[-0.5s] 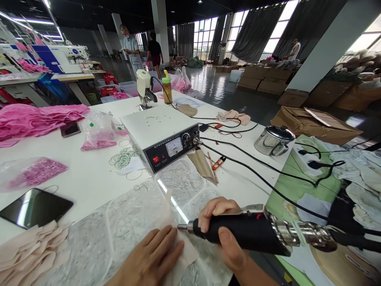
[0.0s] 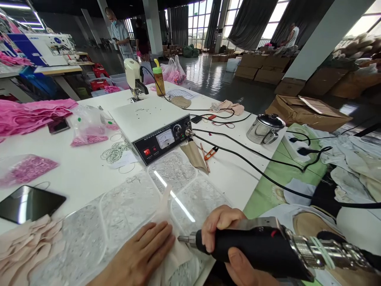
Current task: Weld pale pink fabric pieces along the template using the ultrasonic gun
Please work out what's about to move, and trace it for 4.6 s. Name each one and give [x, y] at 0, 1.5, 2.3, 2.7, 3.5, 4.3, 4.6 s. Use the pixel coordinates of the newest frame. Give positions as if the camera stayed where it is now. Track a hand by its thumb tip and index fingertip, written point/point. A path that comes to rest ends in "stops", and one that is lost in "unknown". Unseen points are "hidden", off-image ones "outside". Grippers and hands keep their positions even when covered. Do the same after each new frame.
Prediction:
black ultrasonic welding gun: [262, 249] [226, 199] [218, 192] [218, 190] [217, 188] [217, 193] [216, 193]
left hand: [150, 249]/[176, 236] [165, 240]/[172, 225] [168, 242]/[171, 221] [171, 245]/[170, 219] [170, 247]/[168, 221] [173, 255]/[169, 235] [171, 257]/[172, 236]
right hand: [232, 250]/[222, 233] [201, 198]/[201, 185] [195, 195]/[198, 181] [194, 190]/[200, 178] [191, 188]/[195, 177] [193, 190]/[193, 178] [192, 190]/[192, 180]

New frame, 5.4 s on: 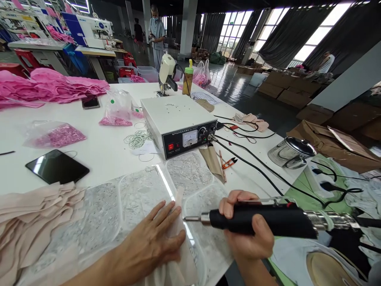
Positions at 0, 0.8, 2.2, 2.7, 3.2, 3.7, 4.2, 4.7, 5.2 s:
black ultrasonic welding gun: [271, 220] [265, 231] [240, 204] [244, 200] [250, 204] [245, 203] [246, 202] [242, 200] [295, 224]
pale pink fabric piece: [181, 264] [181, 264] [181, 264] [181, 264] [181, 264] [181, 264] [181, 264] [181, 264] [172, 260]
left hand: [181, 254]/[184, 232] [183, 255]/[183, 234] [180, 255]/[182, 234] [173, 251]/[183, 233] [175, 255]/[183, 234] [177, 255]/[183, 233] [177, 256]/[182, 234] [177, 255]/[182, 234] [164, 230]/[169, 219]
right hand: [256, 213]/[240, 202] [242, 224]/[231, 216] [219, 195]/[216, 186] [218, 194]/[217, 184] [235, 199]/[226, 190] [229, 200]/[221, 192] [229, 198]/[222, 191] [224, 194]/[219, 190] [269, 204]/[259, 193]

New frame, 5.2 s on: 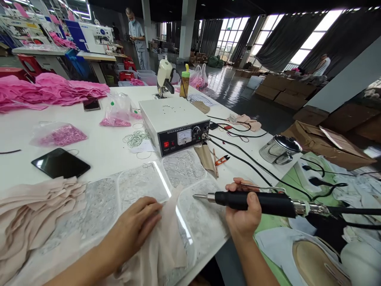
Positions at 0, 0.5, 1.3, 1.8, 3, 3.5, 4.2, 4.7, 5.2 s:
black ultrasonic welding gun: [265, 203] [279, 226] [271, 246] stops
pale pink fabric piece: [164, 242] [164, 243] [161, 246] [154, 269] [165, 273] [161, 278] [162, 273] [167, 273] [162, 277]
left hand: [157, 217]/[163, 209] [160, 218]/[154, 222] [176, 200]/[163, 204] [162, 220]/[163, 196] [146, 248]/[165, 251] [146, 247]/[158, 247] [164, 224]/[167, 222] [172, 227]/[165, 222] [169, 220]/[168, 232]
right hand: [250, 191]/[242, 183] [244, 209]/[242, 196] [215, 240]/[205, 227] [169, 224]/[164, 225] [174, 229]/[166, 227] [173, 234]/[167, 231] [172, 236]/[165, 240] [165, 233]/[167, 238] [167, 221]/[170, 227]

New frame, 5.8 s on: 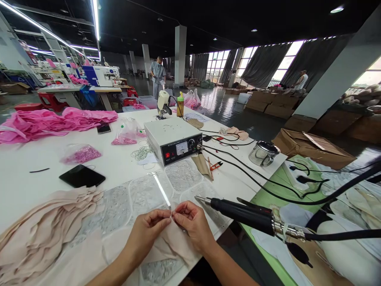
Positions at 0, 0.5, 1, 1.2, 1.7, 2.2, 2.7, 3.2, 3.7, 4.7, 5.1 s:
pale pink fabric piece: [171, 242] [174, 244] [174, 242] [173, 242] [172, 240] [173, 235] [176, 235] [177, 235] [177, 236] [182, 236] [184, 236]
left hand: [172, 219]/[173, 218] [173, 221]/[176, 226] [171, 220]/[174, 225] [171, 219]/[173, 225] [171, 214]/[168, 224] [175, 212]/[165, 224] [177, 214]/[168, 225] [176, 207]/[173, 211] [182, 204]/[178, 208] [177, 216]/[183, 217] [181, 217]/[189, 215]
right hand: [172, 214]/[176, 213] [173, 218]/[175, 223] [174, 218]/[178, 224] [175, 218]/[179, 223] [183, 215]/[186, 217] [185, 215]/[186, 216] [186, 213]/[187, 215] [186, 213]/[186, 215] [184, 210]/[184, 216] [198, 227]/[191, 225] [197, 229]/[192, 227]

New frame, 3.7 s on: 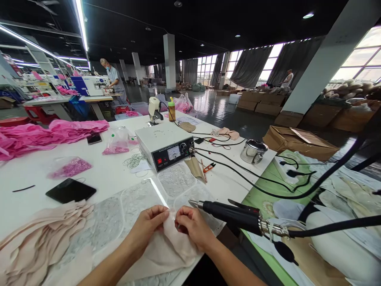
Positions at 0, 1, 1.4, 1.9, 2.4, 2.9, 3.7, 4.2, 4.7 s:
pale pink fabric piece: [170, 245] [175, 248] [176, 252] [179, 250] [180, 251] [181, 247] [180, 254] stops
left hand: [173, 210]/[171, 215] [170, 223]/[177, 224] [174, 224]/[183, 221] [170, 227]/[181, 225] [167, 232]/[180, 231] [176, 225]/[181, 224] [173, 228]/[177, 230] [175, 228]/[181, 227] [174, 228]/[180, 228]
right hand: [177, 217]/[177, 223] [193, 233]/[185, 231] [192, 234]/[186, 234] [192, 218]/[182, 205] [190, 214]/[180, 204] [193, 212]/[182, 208] [194, 222]/[179, 221] [198, 222]/[180, 219] [196, 220]/[182, 218]

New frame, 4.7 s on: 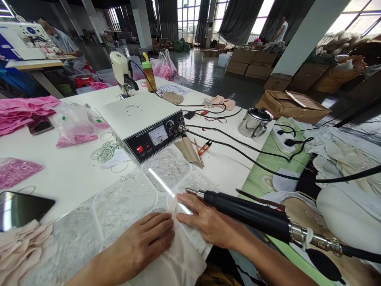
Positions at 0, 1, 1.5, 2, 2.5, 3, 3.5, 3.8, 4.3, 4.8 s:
black ultrasonic welding gun: [258, 217] [258, 217] [258, 217] [258, 217] [258, 217] [258, 217] [256, 215] [256, 197] [239, 210] [234, 210]
left hand: [168, 241]/[176, 236] [168, 238]/[176, 238] [167, 238]/[176, 237] [166, 237]/[174, 238] [169, 241]/[174, 240] [169, 238]/[183, 230] [170, 243]/[180, 235] stops
right hand: [195, 219]/[177, 220] [192, 218]/[173, 206] [187, 214]/[171, 203] [189, 211]/[171, 197] [193, 236]/[176, 232] [194, 254]/[181, 250] [225, 224]/[226, 196] [240, 188]/[233, 176] [223, 214]/[211, 207] [215, 213]/[206, 207]

